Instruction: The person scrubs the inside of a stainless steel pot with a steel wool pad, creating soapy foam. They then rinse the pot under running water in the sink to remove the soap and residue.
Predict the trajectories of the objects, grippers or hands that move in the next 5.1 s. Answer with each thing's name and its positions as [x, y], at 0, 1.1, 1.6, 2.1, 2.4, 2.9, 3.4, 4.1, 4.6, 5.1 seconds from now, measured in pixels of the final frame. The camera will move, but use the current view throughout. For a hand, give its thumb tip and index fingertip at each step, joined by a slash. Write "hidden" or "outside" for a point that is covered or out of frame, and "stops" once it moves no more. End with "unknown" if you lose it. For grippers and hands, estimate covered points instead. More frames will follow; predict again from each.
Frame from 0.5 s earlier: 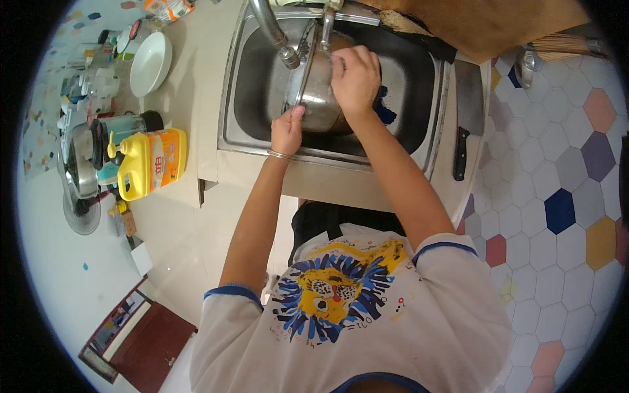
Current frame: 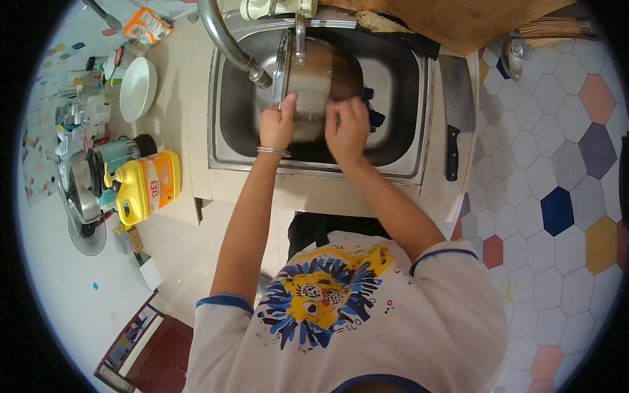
steel wool pad: hidden hidden hidden [348, 108] [355, 115] hidden hidden hidden [336, 96] [326, 120]
left hand: [294, 95]/[290, 115] [294, 99]/[284, 121] [296, 98]/[285, 121] [297, 99]/[284, 124] [296, 100]/[284, 125] [297, 99]/[285, 123] [299, 100]/[288, 123] [299, 112]/[295, 129] [304, 128]/[295, 140] [302, 129]/[297, 135]
right hand: [335, 100]/[338, 102] [346, 99]/[348, 99] [355, 82]/[356, 82] [350, 103]/[353, 106] [355, 109]/[356, 110] [347, 104]/[350, 105] [352, 72]/[354, 72] [334, 65]/[333, 66] [332, 85]/[334, 85] [316, 81]/[307, 92]

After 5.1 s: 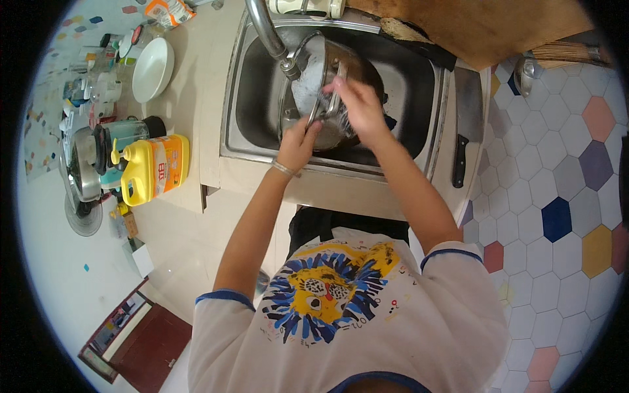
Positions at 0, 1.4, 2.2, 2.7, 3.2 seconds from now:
steel wool pad: [345, 118] hidden hidden [332, 111] hidden
left hand: [319, 126]/[313, 132] [308, 116]/[302, 134] [306, 115]/[300, 135] [308, 116]/[303, 133] [311, 117]/[306, 132]
right hand: [340, 80]/[329, 90] [341, 97]/[343, 98] [332, 86]/[337, 88] [325, 99]/[331, 100] [317, 82]/[323, 81]

